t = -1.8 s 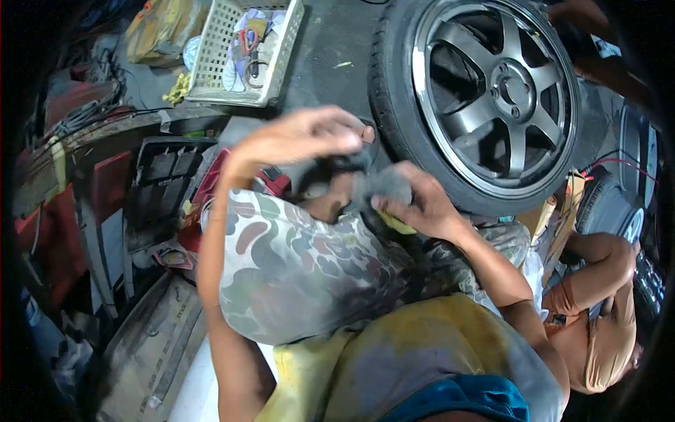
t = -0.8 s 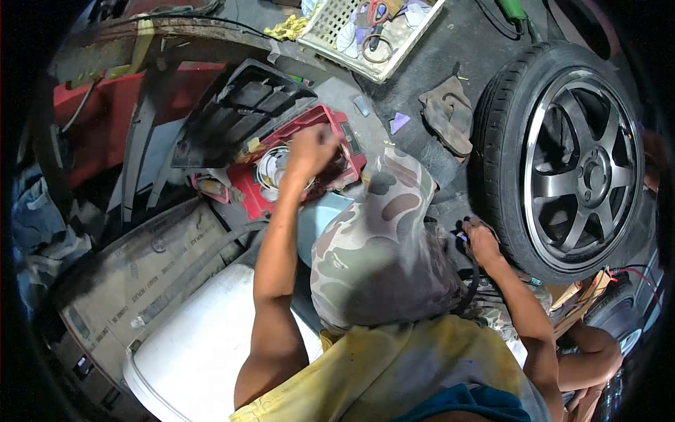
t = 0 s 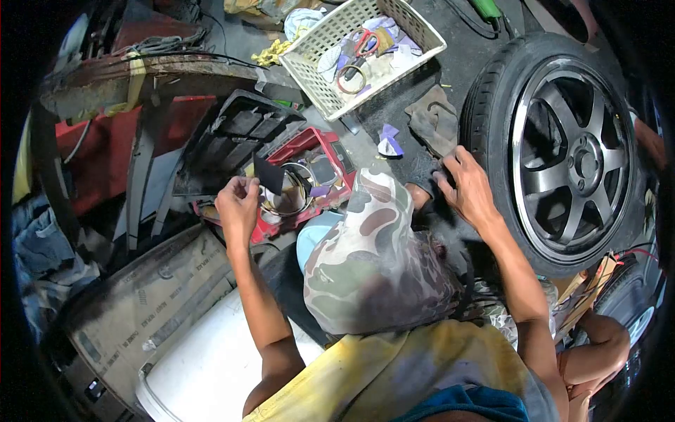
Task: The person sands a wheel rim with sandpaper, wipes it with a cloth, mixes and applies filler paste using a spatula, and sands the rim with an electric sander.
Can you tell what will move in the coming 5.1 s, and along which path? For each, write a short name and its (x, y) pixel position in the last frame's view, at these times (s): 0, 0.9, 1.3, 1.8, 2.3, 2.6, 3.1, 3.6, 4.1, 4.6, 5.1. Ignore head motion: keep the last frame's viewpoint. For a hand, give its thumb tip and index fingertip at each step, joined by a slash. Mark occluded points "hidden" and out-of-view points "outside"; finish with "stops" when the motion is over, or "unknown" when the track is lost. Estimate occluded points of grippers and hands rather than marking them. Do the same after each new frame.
purple sandpaper piece: (389, 146) (389, 146) (419, 170) (467, 214) (542, 160) (534, 154) (505, 175) (489, 183) (483, 179) (483, 179) (486, 184)
black sandpaper piece: (268, 174) (299, 182) hidden hidden hidden hidden hidden hidden hidden hidden hidden
left hand: (254, 177)/(251, 181) (296, 156)/(288, 156) (434, 122)/(428, 117) (475, 192)/(469, 191) (501, 157)/(519, 141) (508, 126)/(521, 109) (498, 156)/(498, 151) (493, 177)/(495, 167) (483, 171)/(485, 163) (481, 160)/(487, 157) (482, 171)/(483, 160)
right hand: (441, 176)/(445, 159) (410, 174)/(411, 165) (401, 158)/(403, 145) (480, 213)/(490, 195) (546, 164)/(542, 160) (539, 155)/(534, 155) (507, 192)/(517, 179) (496, 200)/(500, 189) (498, 174)/(506, 169) (500, 184)/(497, 171) (498, 185)/(495, 181)

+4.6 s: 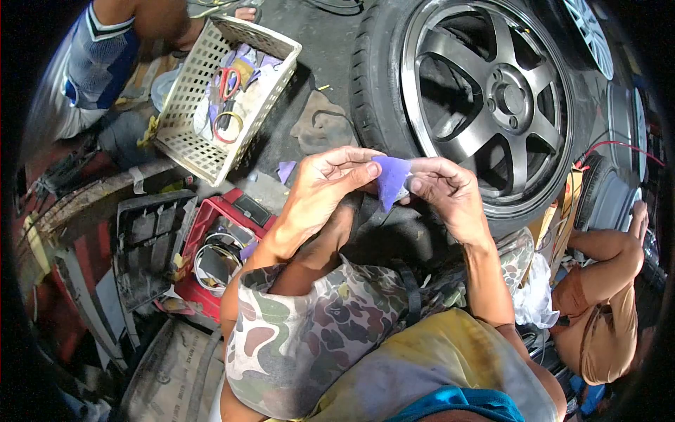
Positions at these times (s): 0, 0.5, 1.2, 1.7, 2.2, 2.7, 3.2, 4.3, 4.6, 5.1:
purple sandpaper piece: (391, 178) (398, 183) (411, 103) (392, 77) (409, 115) (400, 95) (409, 90) (409, 109) (411, 102) (415, 116)
left hand: (373, 167)/(382, 157) (382, 177)/(378, 162) (366, 160)/(369, 151) (381, 162)/(385, 152) (372, 164)/(374, 156) (378, 157)/(382, 150) (379, 167)/(384, 156) (375, 154)/(378, 150) (379, 150)/(383, 149) (378, 147)/(380, 143)
right hand: (410, 180)/(402, 166) (406, 187)/(402, 182) (422, 122)/(411, 94) (414, 96)/(393, 69) (431, 129)/(410, 102) (419, 109)/(400, 85) (431, 108)/(411, 77) (424, 126)/(415, 100) (420, 107)/(415, 102) (425, 117)/(419, 125)

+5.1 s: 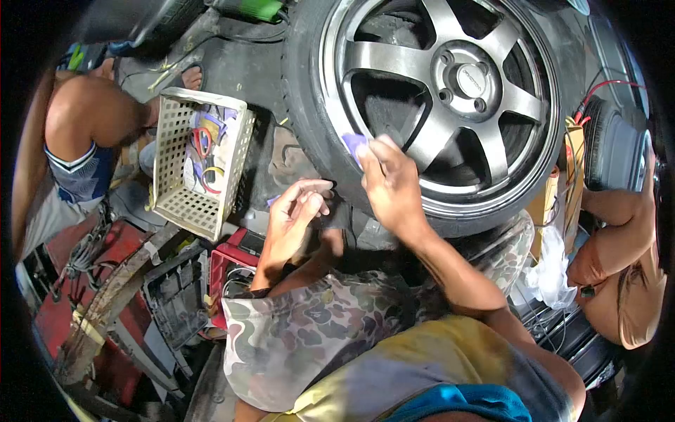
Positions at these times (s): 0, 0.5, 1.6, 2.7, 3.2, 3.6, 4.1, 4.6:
purple sandpaper piece: (354, 145) (334, 97) (380, 145) hidden (351, 133) (353, 140) (340, 108) (358, 142)
left hand: (321, 192)/(328, 181) (321, 192)/(332, 183) (313, 91)/(330, 74) (279, 57)/(272, 52) (289, 51)/(282, 51) (288, 50)/(281, 49) (293, 52)/(279, 49) (295, 54)/(280, 51)
right hand: (359, 147)/(359, 154) (337, 102)/(339, 111) (378, 149)/(383, 136) (328, 104)/(331, 97) (355, 149)/(356, 136) (361, 154)/(359, 136) (338, 111)/(342, 101) (354, 142)/(355, 129)

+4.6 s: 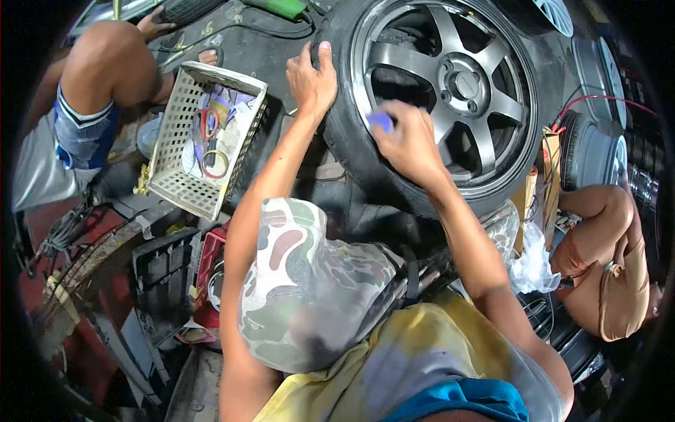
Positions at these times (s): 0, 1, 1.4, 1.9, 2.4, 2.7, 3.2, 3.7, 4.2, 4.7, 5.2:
purple sandpaper piece: (380, 122) (370, 99) (368, 92) (420, 110) (425, 126) (424, 129) (431, 143) (434, 139) (422, 135) (387, 120) (392, 136)
left hand: (328, 44)/(308, 43) (327, 43)/(307, 40) (328, 45)/(309, 42) (327, 44)/(307, 42) (328, 47)/(309, 37) (371, 140)/(387, 134) (342, 41)/(366, 35) (360, 2)/(321, 5) outside/(321, 2) outside/(325, 8) outside/(320, 3)
right hand: (377, 121)/(377, 112) (369, 101)/(369, 92) (369, 96)/(373, 88) (417, 106)/(412, 98) (419, 124)/(422, 116) (421, 130)/(420, 130) (425, 138)/(424, 130) (433, 142)/(437, 132) (416, 139)/(413, 132) (376, 120)/(384, 112) (372, 132)/(385, 119)

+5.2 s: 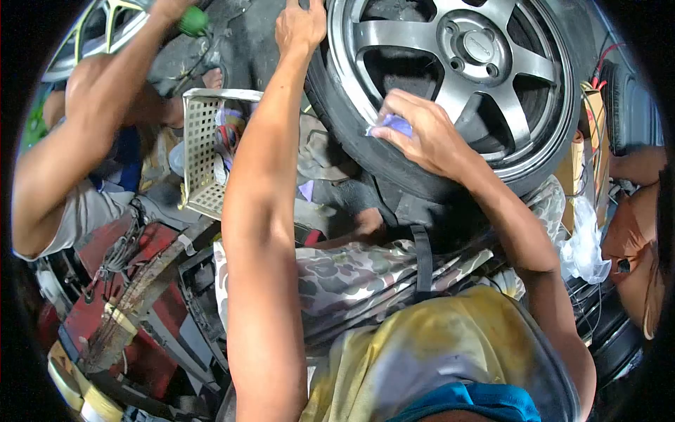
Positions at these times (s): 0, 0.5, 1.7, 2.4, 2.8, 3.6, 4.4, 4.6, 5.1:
purple sandpaper piece: (393, 127) (371, 100) (371, 97) (355, 70) (377, 102) (368, 93) (386, 114) (368, 85) (372, 88)
right hand: (369, 127)/(383, 108) (357, 106)/(371, 95) (347, 96)/(365, 90) (341, 74)/(355, 71) (354, 100)/(368, 92) (354, 102)/(367, 90) (369, 117)/(378, 106) (360, 101)/(371, 90) (356, 93)/(372, 84)

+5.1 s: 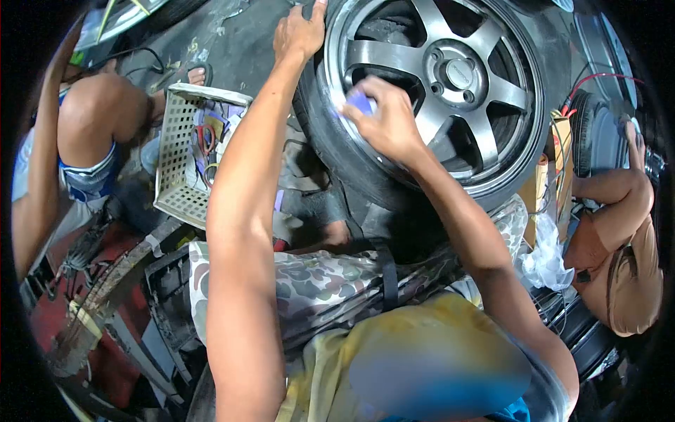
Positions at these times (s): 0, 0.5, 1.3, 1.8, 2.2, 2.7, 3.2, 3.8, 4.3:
purple sandpaper piece: (358, 103) (366, 127) (359, 118) (345, 89) (353, 102) (424, 134) (415, 157) (362, 143) (364, 134)
left hand: outside/(299, 7) outside/(297, 7) outside/(293, 6) (323, 0)/(296, 8) outside/(295, 9) (286, 96)/(303, 65) (337, 170)/(353, 135) (286, 134)/(289, 102) (305, 140)/(310, 127)
right hand: (343, 107)/(357, 100) (350, 128)/(364, 120) (341, 112)/(359, 108) (336, 99)/(353, 95) (334, 106)/(353, 99) (408, 129)/(415, 129) (402, 157)/(407, 151) (359, 138)/(359, 127) (358, 132)/(361, 122)

